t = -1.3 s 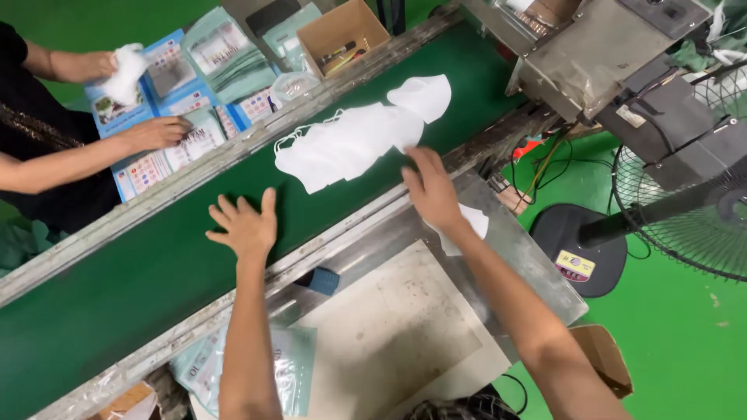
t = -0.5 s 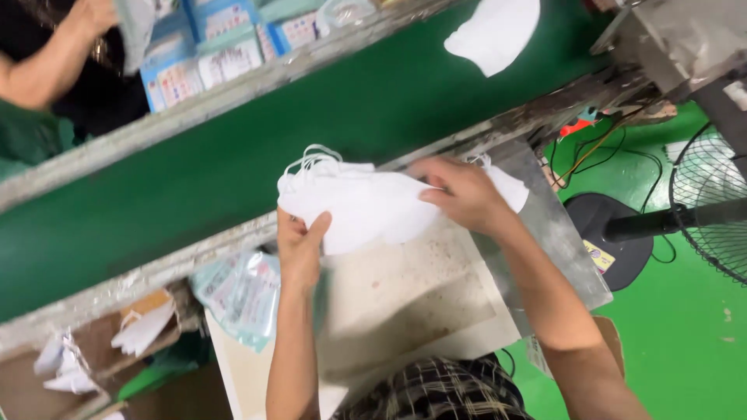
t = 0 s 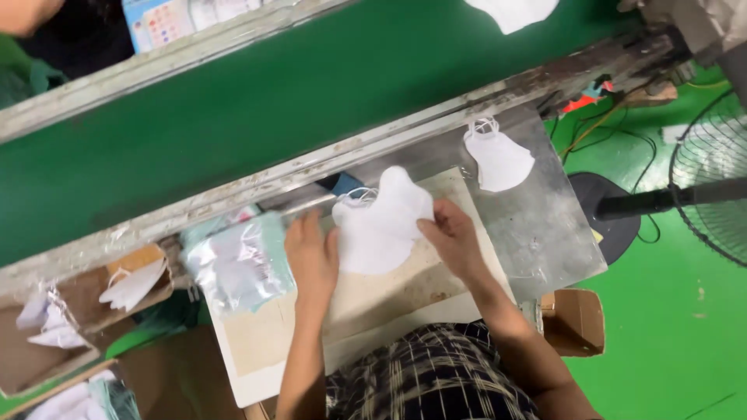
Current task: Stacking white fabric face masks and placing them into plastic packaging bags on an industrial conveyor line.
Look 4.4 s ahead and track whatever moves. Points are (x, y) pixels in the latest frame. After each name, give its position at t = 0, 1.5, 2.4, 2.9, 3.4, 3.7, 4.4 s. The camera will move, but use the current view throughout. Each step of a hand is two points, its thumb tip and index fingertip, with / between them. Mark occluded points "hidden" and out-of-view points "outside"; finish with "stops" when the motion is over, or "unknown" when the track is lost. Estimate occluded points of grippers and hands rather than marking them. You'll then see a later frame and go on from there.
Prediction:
stack of white face masks: (379, 224) (354, 211) stops
single white face mask: hidden (377, 252) (339, 257) (328, 258) (305, 274) (311, 275) (329, 300)
left hand: (342, 236)/(327, 215) (335, 268)/(318, 253) (155, 352)/(167, 342) (266, 299)/(252, 280) (253, 301)/(255, 293) (260, 306)/(262, 291) (303, 300)/(299, 273)
right hand: (421, 223)/(419, 215) (405, 238)/(390, 241) (449, 191)/(453, 168) (402, 187)/(349, 209) (393, 219)/(336, 245) (397, 219)/(333, 232) (377, 209)/(337, 235)

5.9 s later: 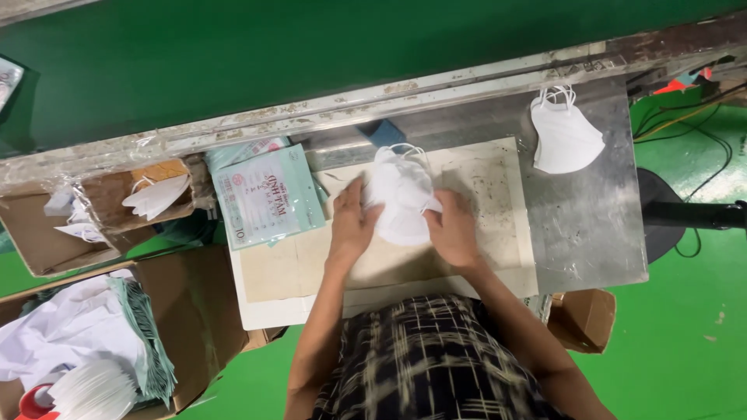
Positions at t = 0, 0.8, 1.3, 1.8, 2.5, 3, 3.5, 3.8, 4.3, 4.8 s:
stack of white face masks: (402, 198) (430, 225) (416, 236) (415, 231) (407, 226) (405, 242) (397, 237) (407, 323) (385, 218) (393, 224)
left hand: (380, 206)/(360, 177) (410, 244)/(412, 220) (398, 250)/(380, 181) (407, 257)/(380, 202) (412, 250)/(372, 193) (409, 258)/(392, 216) (381, 258)/(376, 242) (361, 243)/(353, 225) (376, 240)/(370, 222) (394, 236)/(382, 222)
right hand: (425, 210)/(433, 195) (498, 189)/(509, 165) (424, 238)/(428, 183) (436, 228)/(433, 205) (412, 258)/(426, 188) (412, 257)/(416, 199) (474, 212)/(464, 163) (481, 195)/(461, 171) (440, 206)/(396, 205) (403, 230)/(395, 213)

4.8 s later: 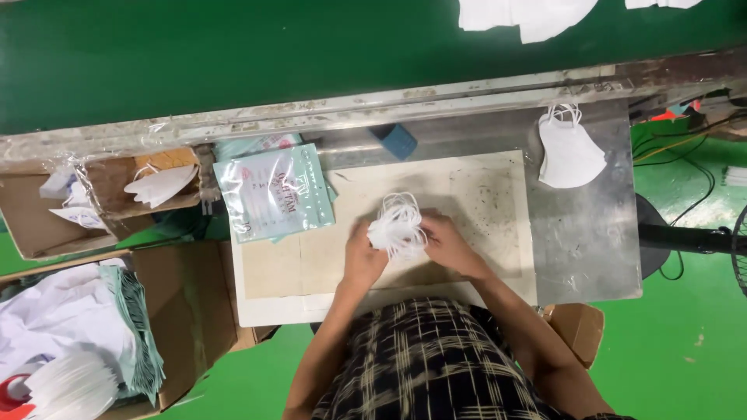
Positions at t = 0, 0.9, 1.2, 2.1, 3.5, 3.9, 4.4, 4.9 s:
stack of white face masks: (398, 230) (405, 235) (418, 230) (381, 225) (412, 232) (374, 244) (413, 261) (383, 217)
teal printed plastic bag: (274, 192) (274, 192) (274, 192) (274, 192) (305, 209) (309, 208) (361, 223) (291, 229)
left hand: (396, 242)/(385, 228) (396, 242)/(396, 227) (356, 230)/(379, 213) (365, 251)/(314, 209) (335, 250)/(334, 224) (339, 246)/(339, 241) (390, 265)/(386, 251) (362, 243)/(352, 230)
right hand: (407, 237)/(399, 220) (445, 244)/(464, 185) (430, 217)/(419, 216) (386, 256)/(380, 227) (424, 212)/(417, 209) (379, 227)/(376, 222) (405, 236)/(402, 232) (412, 228)/(410, 188)

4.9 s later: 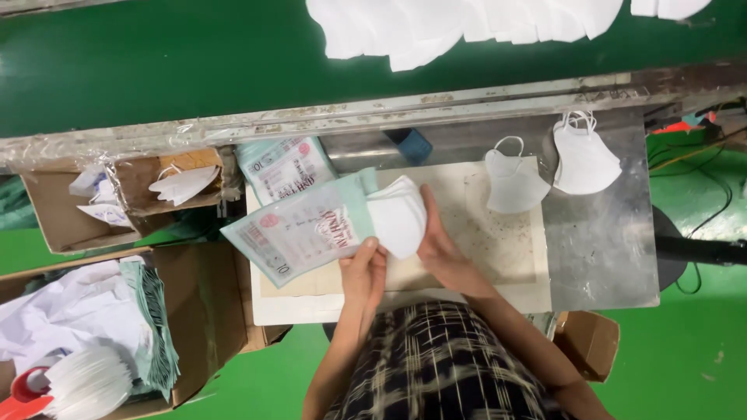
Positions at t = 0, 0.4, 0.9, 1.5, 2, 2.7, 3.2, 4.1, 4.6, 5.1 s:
stack of white face masks: (394, 217) (405, 223) (390, 272) hidden hidden hidden hidden hidden hidden hidden
teal printed plastic bag: (303, 226) (352, 236) (378, 280) (386, 258) (395, 257) (380, 247) (99, 65) hidden hidden hidden
stack of white face masks: (385, 29) (385, 29) (385, 29) (385, 29) (385, 29) (385, 29) (385, 29) (306, 97) (414, 231) (425, 213)
left hand: (373, 242)/(363, 229) (419, 279)/(414, 294) (383, 275)/(382, 261) (357, 246)/(361, 237) (377, 260)/(373, 237) (354, 231)/(363, 223) (150, 96)/(168, 83) (323, 119)/(210, 47) (413, 245)/(400, 193) (433, 254)/(406, 189)
right hand: (424, 228)/(422, 188) (415, 235)/(412, 221) (418, 271)/(409, 256) (429, 236)/(432, 227) (428, 240)/(431, 235) (412, 230)/(411, 227) (500, 212)/(513, 192) (484, 194)/(555, 140) (427, 232)/(441, 176) (419, 235)/(436, 177)

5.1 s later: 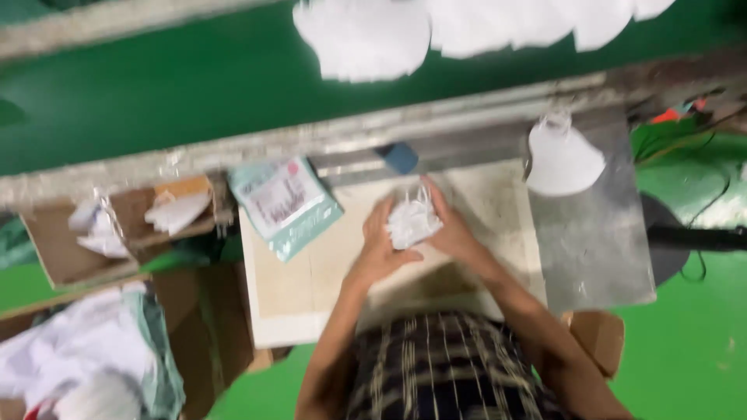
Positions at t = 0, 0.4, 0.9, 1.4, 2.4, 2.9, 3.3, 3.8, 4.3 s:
stack of white face masks: (413, 220) (377, 249) (390, 259) (389, 240) (389, 240) (391, 266) (406, 272) (381, 240) (376, 269)
teal printed plastic bag: (285, 205) (285, 205) (285, 205) (285, 205) (286, 220) (328, 220) (348, 217) (318, 257) (361, 286)
left hand: (422, 261)/(390, 199) (352, 274)/(354, 257) (352, 247)/(365, 247) (396, 262)/(370, 221) (324, 253)/(320, 244) (345, 260)/(341, 261) (364, 274)/(350, 248) (362, 257)/(359, 243) (361, 281)/(357, 266)
right hand: (407, 243)/(419, 185) (469, 200)/(451, 179) (426, 219)/(394, 214) (385, 264)/(380, 219) (396, 226)/(391, 219) (382, 246)/(381, 237) (397, 236)/(391, 232) (386, 249)/(381, 231) (403, 271)/(395, 265)

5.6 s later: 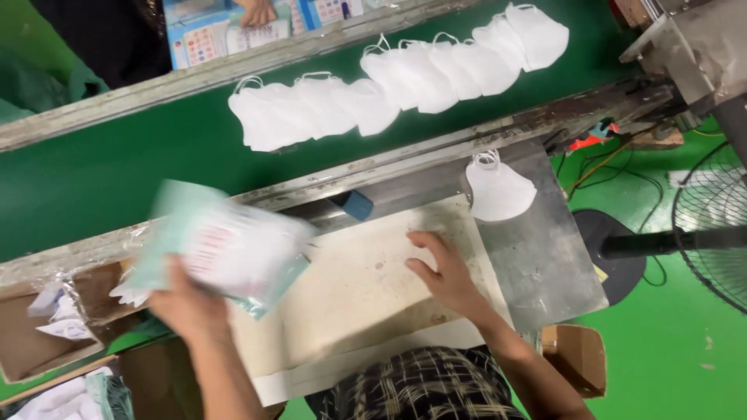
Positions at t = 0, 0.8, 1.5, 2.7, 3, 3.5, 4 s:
teal printed plastic bag: (224, 247) (107, 193) stops
stack of white face masks: (286, 114) (370, 103) (384, 267) (321, 371) (374, 312) (354, 277) (354, 281)
left hand: (176, 258)/(160, 248) (359, 94)/(285, 49) (389, 301)/(360, 228) (346, 381)/(342, 353) (362, 322)/(357, 304) (358, 292)/(341, 269) (281, 306)/(271, 288)
right hand: (408, 265)/(409, 239) (447, 280)/(445, 262) (408, 273)/(403, 218) (425, 239)/(409, 221) (398, 276)/(372, 269) (371, 289)/(361, 262) (368, 268)/(361, 261)

